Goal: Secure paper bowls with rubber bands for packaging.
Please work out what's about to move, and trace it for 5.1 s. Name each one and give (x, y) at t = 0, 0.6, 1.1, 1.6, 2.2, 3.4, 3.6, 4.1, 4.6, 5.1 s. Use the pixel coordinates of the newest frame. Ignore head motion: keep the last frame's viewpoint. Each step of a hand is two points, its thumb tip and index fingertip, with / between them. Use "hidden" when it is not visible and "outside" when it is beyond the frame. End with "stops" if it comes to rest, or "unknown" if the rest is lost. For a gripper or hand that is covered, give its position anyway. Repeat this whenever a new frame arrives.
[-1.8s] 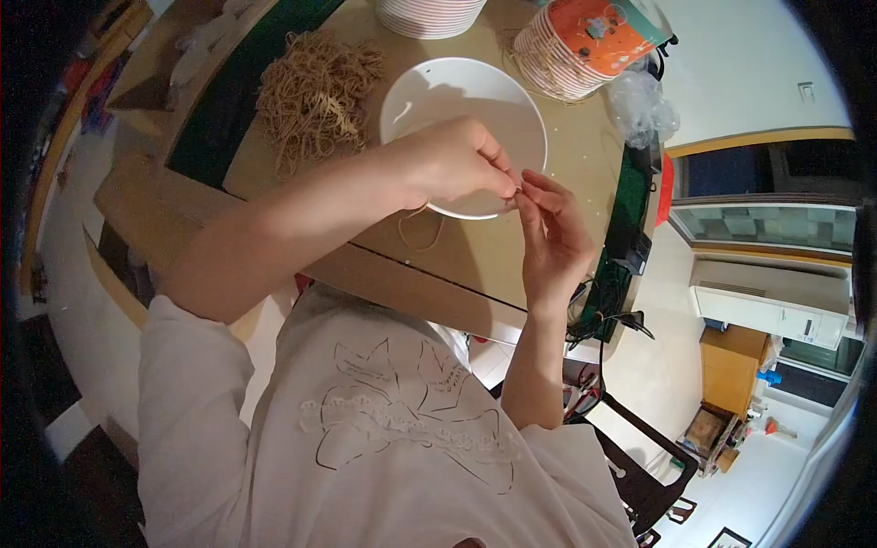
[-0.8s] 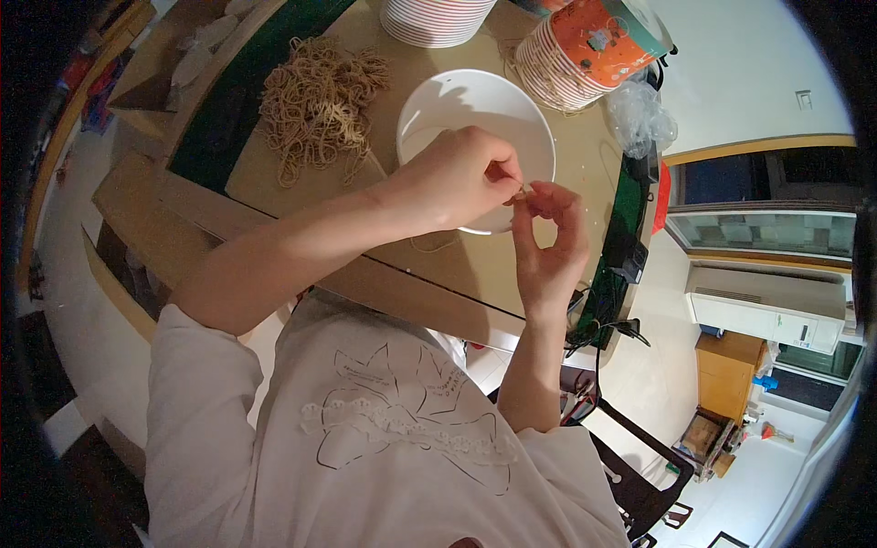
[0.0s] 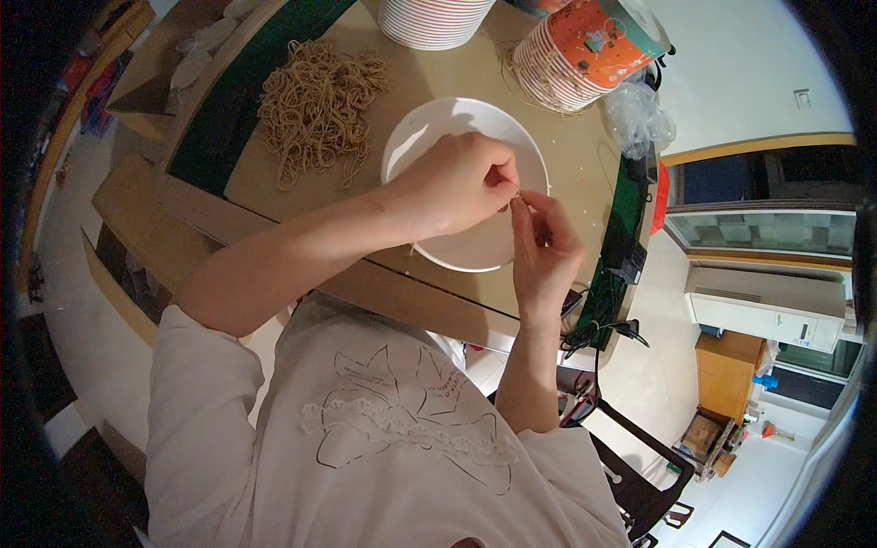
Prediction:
orange paper bucket with white inside: (466, 184) (462, 187) (456, 151) (454, 218) (441, 236) (527, 203) stops
piece of tan twine: (515, 199) (516, 197) (541, 228) (545, 196) (525, 151) (421, 230) (422, 241) (456, 274) (448, 289) (464, 223)
left hand: (507, 189)/(502, 192) (501, 173)/(498, 172) (547, 206)/(541, 196) (555, 150)/(555, 162) (516, 116)/(512, 112) (389, 268)/(393, 275) (411, 278)/(417, 283) (446, 313)/(459, 311) (420, 288)/(422, 287) (455, 254)/(485, 225)
right hand: (516, 206)/(518, 199) (512, 210)/(514, 205) (530, 235)/(537, 228) (518, 254)/(521, 238) (516, 252)/(533, 222) (445, 315)/(438, 293) (448, 312)/(435, 298) (470, 308)/(470, 296) (583, 317)/(571, 314) (554, 294)/(558, 289)

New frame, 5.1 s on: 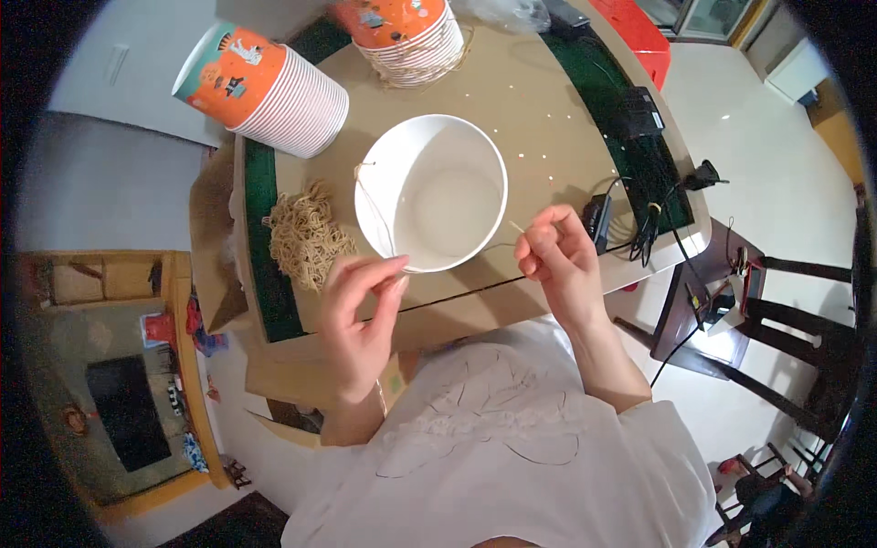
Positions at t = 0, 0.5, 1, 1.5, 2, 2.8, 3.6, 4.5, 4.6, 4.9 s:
orange paper bucket with white inside: (432, 193) (441, 187) (441, 190) (436, 178) (437, 177) (373, 204) stops
piece of tan twine: (393, 253) (392, 234) (399, 251) (381, 212) (383, 213) (436, 277) (483, 214) (471, 207) (464, 210) (468, 203)
left hand: (397, 281)/(390, 249) (465, 260)/(471, 234) (486, 270)/(477, 272) (475, 223)/(483, 208) (479, 224)/(481, 213) (474, 189)/(477, 187) (473, 208)/(475, 212) (457, 208)/(463, 207) (454, 206)/(461, 206) (456, 209)/(456, 204)
right hand: (535, 231)/(537, 222) (520, 276)/(518, 261) (505, 284)/(503, 271) (507, 232)/(509, 228) (500, 234)/(503, 231) (489, 202)/(492, 188) (485, 203)/(484, 203) (480, 211)/(477, 201) stops

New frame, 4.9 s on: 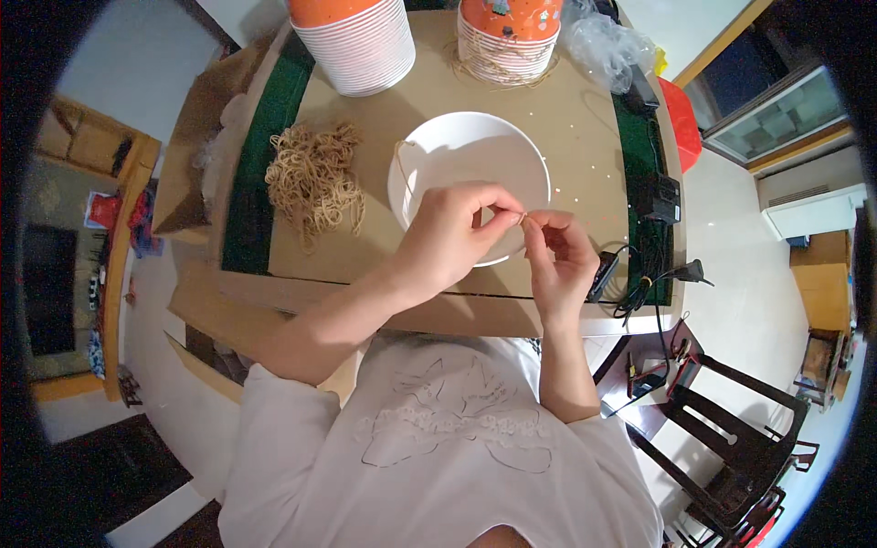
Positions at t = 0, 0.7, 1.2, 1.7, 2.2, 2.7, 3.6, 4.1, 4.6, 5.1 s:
orange paper bucket with white inside: (470, 178) (470, 178) (470, 178) (455, 196) (422, 212) (471, 245) (508, 58) outside outside outside
piece of tan twine: (522, 216) (512, 209) (507, 203) (507, 225) (514, 222) (483, 163) (496, 20) outside outside outside
left hand: (512, 218)/(511, 212) (505, 206)/(501, 198) (496, 196)/(491, 191) (483, 222)/(481, 224) (479, 211)/(484, 194) (427, 166)/(434, 174) (420, 36)/(419, 6) outside (310, 406)/(425, 416) (315, 410)/(372, 416)
right hand: (524, 226)/(528, 219) (515, 221)/(519, 211) (513, 222)/(516, 210) (531, 237)/(536, 231) (515, 229)/(519, 198) (549, 187)/(550, 187) (600, 42)/(581, 11) outside (825, 275)/(827, 289) (570, 359)/(519, 371)

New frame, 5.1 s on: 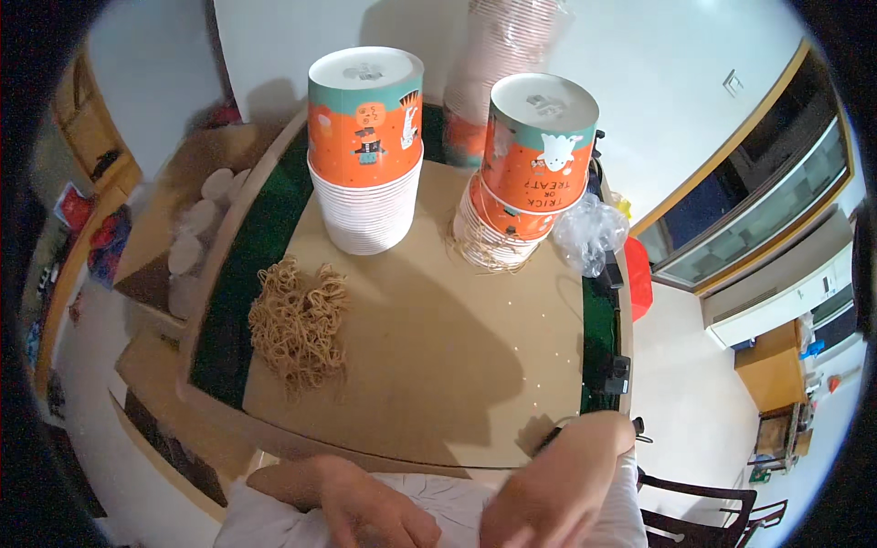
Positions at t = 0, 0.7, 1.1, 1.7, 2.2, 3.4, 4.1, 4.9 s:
orange paper bucket with white inside: (540, 145) (528, 172) (528, 197) stops
orange paper bucket with white inside: (366, 119) (366, 119) (367, 107) (477, 177) (457, 398) (441, 382) (441, 382) (448, 385)
piece of tan twine: hidden hidden hidden hidden hidden (192, 247) (425, 471) (488, 478)
left hand: outside (339, 329)/(350, 316) (324, 120)/(325, 112) (285, 226)/(282, 160) (336, 387)/(333, 383) (81, 131)/(98, 144) (408, 480)/(411, 479) (474, 453)/(491, 441)
right hand: outside (551, 183)/(541, 150) (431, 159)/(435, 97) (602, 153)/(614, 139) (524, 395)/(533, 363) (466, 452)/(469, 456) (439, 466)/(427, 458) (502, 450)/(511, 435)

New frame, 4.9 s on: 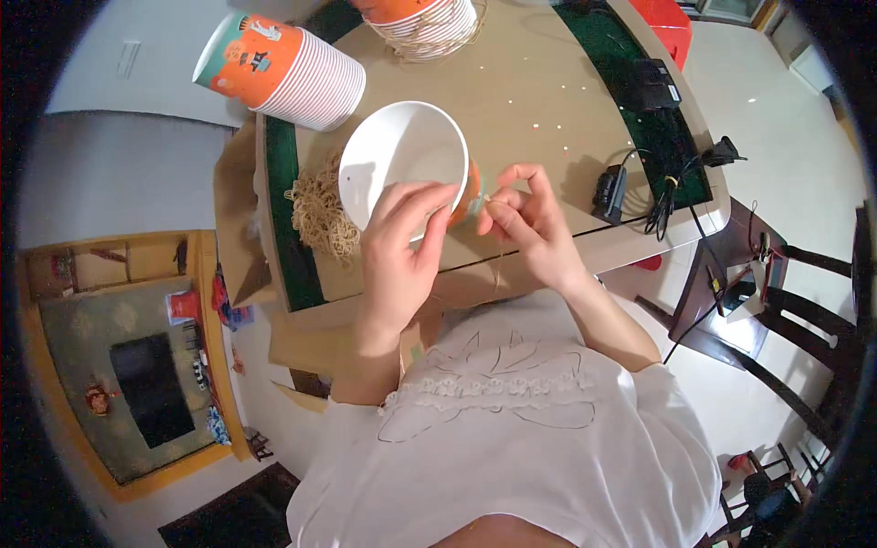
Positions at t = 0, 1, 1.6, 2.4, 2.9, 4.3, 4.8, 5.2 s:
orange paper bucket with white inside: (408, 167) (403, 162) (412, 144) (400, 139) (366, 177) stops
piece of tan twine: (499, 247) (482, 185) (476, 267) (444, 164) (448, 188) (441, 175) (443, 159) (452, 162)
left hand: (448, 218)/(452, 194) (453, 201)/(451, 173) (441, 182)/(449, 168) (429, 156)/(430, 155) (427, 154)/(437, 153) (438, 158)/(448, 171) (443, 164)/(446, 168) (443, 168)/(448, 165)
right hand: (495, 206)/(498, 183) (485, 188)/(485, 190) (469, 189)/(471, 191) (464, 233)/(456, 210) (445, 158)/(446, 148) (461, 172)/(453, 161) (458, 173)/(447, 158) (463, 175)/(456, 163)

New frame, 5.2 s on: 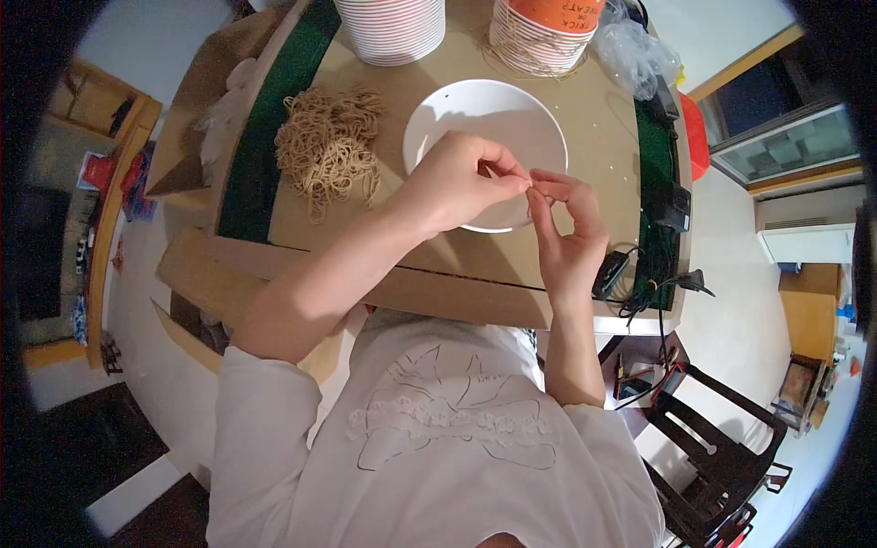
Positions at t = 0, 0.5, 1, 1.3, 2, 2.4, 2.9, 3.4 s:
left hand: (521, 183)/(520, 181) (517, 185)/(518, 180) (515, 177)/(517, 173) (516, 177)/(517, 172) (504, 169)/(506, 166) (508, 174)/(510, 166) (503, 190)/(505, 185) (510, 185)/(507, 181)
right hand: (531, 198)/(536, 186) (530, 195)/(538, 186) (522, 202)/(529, 187) (522, 198)/(532, 187) (514, 192)/(525, 186) (515, 194)/(525, 191) (525, 207)/(535, 200) (526, 205)/(534, 201)

